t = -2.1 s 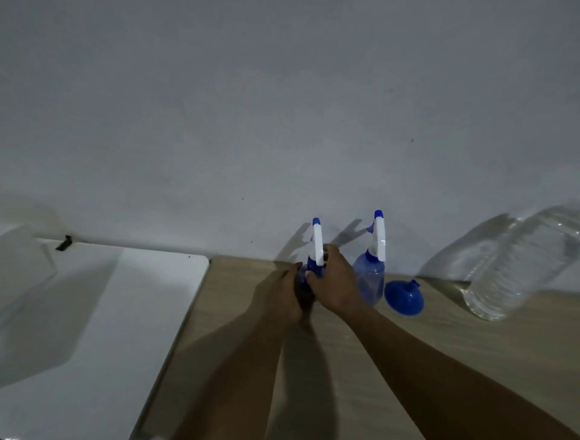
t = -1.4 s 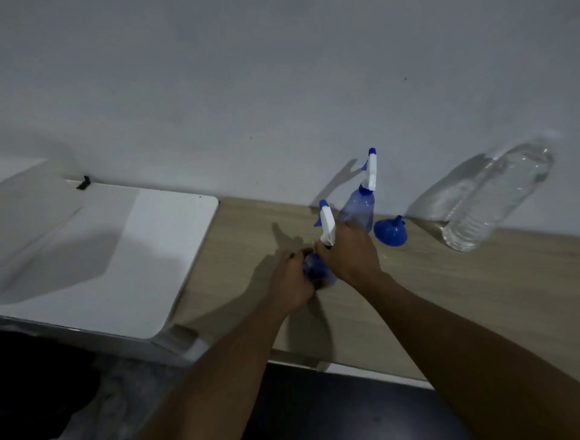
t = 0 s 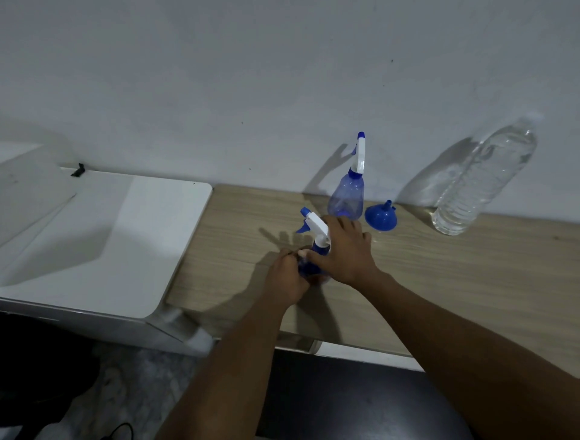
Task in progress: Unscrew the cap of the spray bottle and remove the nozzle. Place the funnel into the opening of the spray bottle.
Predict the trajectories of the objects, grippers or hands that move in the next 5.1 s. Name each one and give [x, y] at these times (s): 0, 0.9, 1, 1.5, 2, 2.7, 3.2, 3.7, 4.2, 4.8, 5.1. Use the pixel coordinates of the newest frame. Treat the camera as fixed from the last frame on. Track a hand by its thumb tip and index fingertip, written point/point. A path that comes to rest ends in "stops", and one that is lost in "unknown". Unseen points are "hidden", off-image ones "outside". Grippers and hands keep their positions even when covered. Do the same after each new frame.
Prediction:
translucent blue spray bottle: [311, 267] [311, 266] [310, 266] [312, 266] [318, 263] [316, 263] [321, 258] [321, 258] [319, 263] [318, 268] [317, 269]
white and blue spray nozzle: [316, 227] [312, 227] [310, 227] [313, 229] [364, 159] [352, 294] [358, 292] stops
blue plastic funnel: [381, 216] [381, 216] [381, 216] [381, 216] [381, 216] [381, 216] [373, 214] [377, 237] [367, 205] [326, 226] [328, 234]
left hand: [318, 279]/[308, 258] [327, 281]/[307, 257] [326, 279]/[309, 249] [326, 278]/[310, 249] [327, 281]/[313, 247] [326, 281]/[311, 250] [330, 273]/[316, 243] [330, 273]/[313, 242] [332, 278]/[317, 248] [331, 279]/[315, 253] [329, 281]/[316, 258]
right hand: [307, 250]/[321, 224] [313, 246]/[318, 225] [316, 250]/[315, 224] [312, 253]/[315, 225] [361, 184]/[360, 173] [356, 300]/[352, 274] [372, 231]/[375, 206] [384, 239]/[385, 223] [359, 204]/[369, 185] [322, 248]/[346, 229] [324, 258]/[347, 240]

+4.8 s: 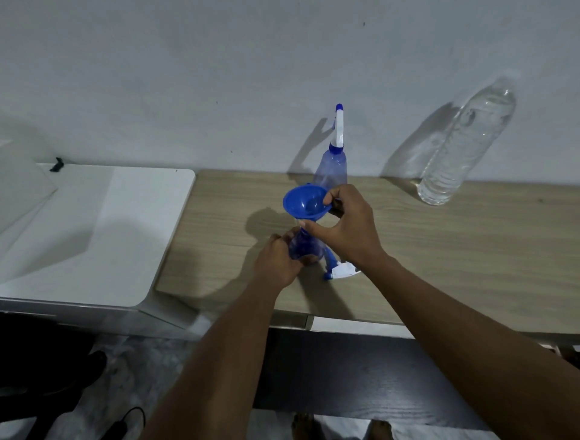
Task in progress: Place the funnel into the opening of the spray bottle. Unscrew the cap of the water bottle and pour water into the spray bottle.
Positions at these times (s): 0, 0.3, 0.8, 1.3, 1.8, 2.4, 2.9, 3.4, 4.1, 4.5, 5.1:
large clear water bottle: [466, 145] [466, 145] [466, 145] [466, 145] [466, 145] [466, 145] [479, 159] [444, 209] [435, 216] [427, 215] [426, 214]
small white bottle cap: [511, 77] [511, 77] [511, 77] [511, 77] [511, 77] [511, 77] [504, 107] [494, 147] hidden hidden [512, 117]
left hand: [316, 256]/[300, 231] [315, 257]/[302, 236] [323, 256]/[305, 245] [318, 259]/[302, 238] [368, 304]/[356, 302] [503, 158]/[439, 131] [522, 168]/[463, 147] [480, 223]/[426, 190] [462, 229]/[413, 189] stops
right hand: [302, 225]/[325, 204] [306, 235]/[328, 215] [291, 231]/[320, 193] [293, 235]/[323, 193] [408, 198]/[412, 200] [499, 75]/[505, 59] [505, 92]/[520, 92] [469, 145]/[489, 144] [455, 146]/[474, 150] [458, 156]/[489, 142] [490, 138]/[484, 116]

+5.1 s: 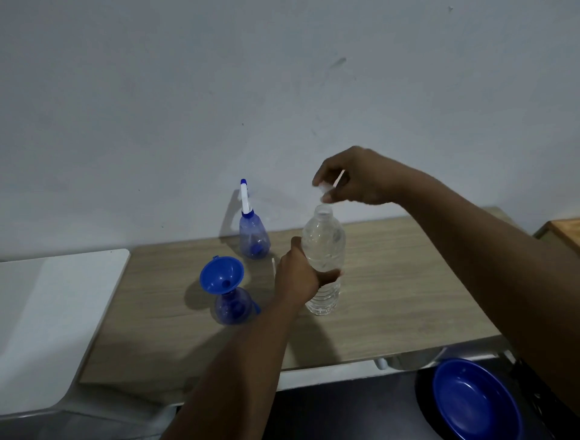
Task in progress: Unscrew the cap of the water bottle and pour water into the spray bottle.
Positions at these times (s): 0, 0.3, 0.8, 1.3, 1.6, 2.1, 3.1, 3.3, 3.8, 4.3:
large clear water bottle: [323, 259] [323, 258] [322, 257] [323, 255] [322, 258] [320, 255] [296, 259] stops
small white bottle cap: [326, 188] [338, 245] [350, 305] stops
left hand: [345, 269]/[307, 242] [343, 271]/[307, 244] [344, 273]/[305, 243] [346, 256]/[314, 240] [296, 263]/[295, 271] [237, 329]/[216, 317] [243, 318]/[232, 299] [244, 318]/[233, 299] [244, 318]/[230, 296] [245, 318]/[231, 294]
right hand: [322, 202]/[316, 187] [355, 266]/[360, 254] [345, 313]/[350, 301] [315, 296]/[325, 257] [300, 278]/[326, 248] [296, 272]/[317, 238] [282, 283]/[283, 241] [284, 284]/[281, 245] [291, 285]/[283, 242] [291, 284]/[281, 239]

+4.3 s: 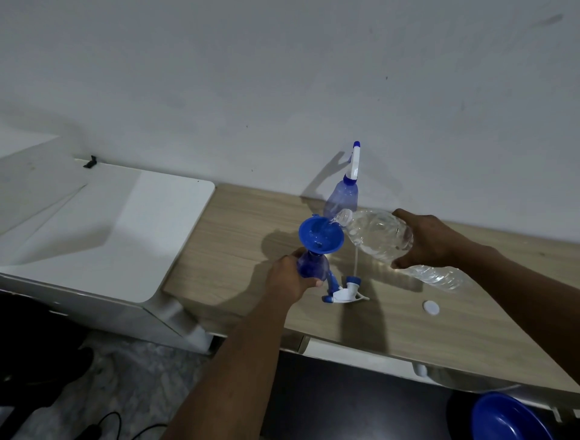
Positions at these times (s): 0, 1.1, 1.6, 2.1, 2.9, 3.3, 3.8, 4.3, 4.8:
blue plastic funnel: [321, 235] [321, 235] [321, 235] [321, 235] [321, 235] [321, 235] [321, 235] [321, 235] [308, 234]
large clear water bottle: [394, 245] [394, 243] [399, 227] [413, 226] stops
left hand: [326, 285]/[314, 257] [325, 285]/[314, 259] [323, 284]/[313, 258] [324, 284]/[312, 258] [324, 284]/[314, 259] [324, 284]/[314, 258] [323, 284]/[314, 259] [324, 285]/[313, 258] [319, 283]/[298, 264]
right hand: [391, 268]/[389, 217] [390, 266]/[390, 225] [376, 240]/[400, 203] [384, 233]/[425, 212] [385, 244]/[424, 228] [385, 246]/[421, 229] [383, 249]/[421, 230] [374, 281]/[408, 276] [293, 252]/[310, 212]

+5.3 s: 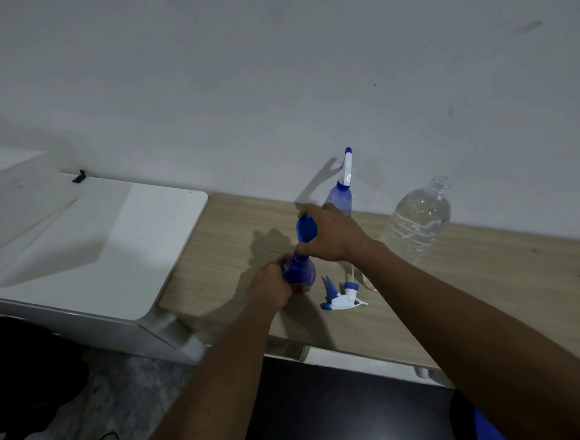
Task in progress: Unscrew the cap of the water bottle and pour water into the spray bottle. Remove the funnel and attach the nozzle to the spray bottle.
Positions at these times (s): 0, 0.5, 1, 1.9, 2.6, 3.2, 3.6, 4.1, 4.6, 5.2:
white and blue spray nozzle: [343, 300] [343, 300] [343, 300] [334, 289] [324, 258] [314, 176] [304, 213] [294, 234] stops
blue plastic funnel: [307, 230] [325, 254] [352, 315] [350, 320] stops
right hand: [296, 248]/[300, 214] [319, 272]/[333, 244] [332, 325]/[354, 306] [337, 297]/[338, 273] [334, 264]/[329, 252] [324, 187]/[331, 186] [311, 222]/[318, 220] [300, 247]/[292, 222] [301, 255]/[299, 236] [294, 258]/[301, 240]

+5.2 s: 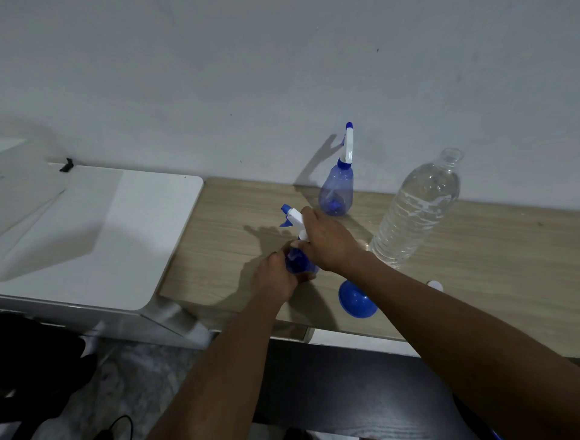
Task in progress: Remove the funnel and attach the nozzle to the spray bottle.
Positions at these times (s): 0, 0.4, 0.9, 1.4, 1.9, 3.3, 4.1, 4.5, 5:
translucent blue spray bottle: [300, 260] [298, 263] [298, 262] [298, 262] [321, 304] [327, 312] [291, 202] [285, 182] [284, 189]
white and blue spray nozzle: [295, 220] [297, 221] [299, 221] [299, 220] [328, 234] [328, 239] [288, 156] [280, 145] [278, 151]
left hand: [319, 273]/[295, 251] [309, 274]/[294, 258] [311, 273]/[297, 253] [313, 275]/[298, 252] [320, 309]/[317, 297] [329, 316]/[321, 301] [297, 216]/[286, 196] [282, 197]/[283, 181] [279, 211]/[283, 189]
right hand: [297, 241]/[303, 223] [294, 246]/[306, 224] [300, 243]/[305, 223] [296, 241]/[305, 220] [309, 239]/[310, 242] [317, 243]/[312, 252] [298, 166]/[301, 164] [293, 152]/[290, 149] [290, 157]/[287, 153]

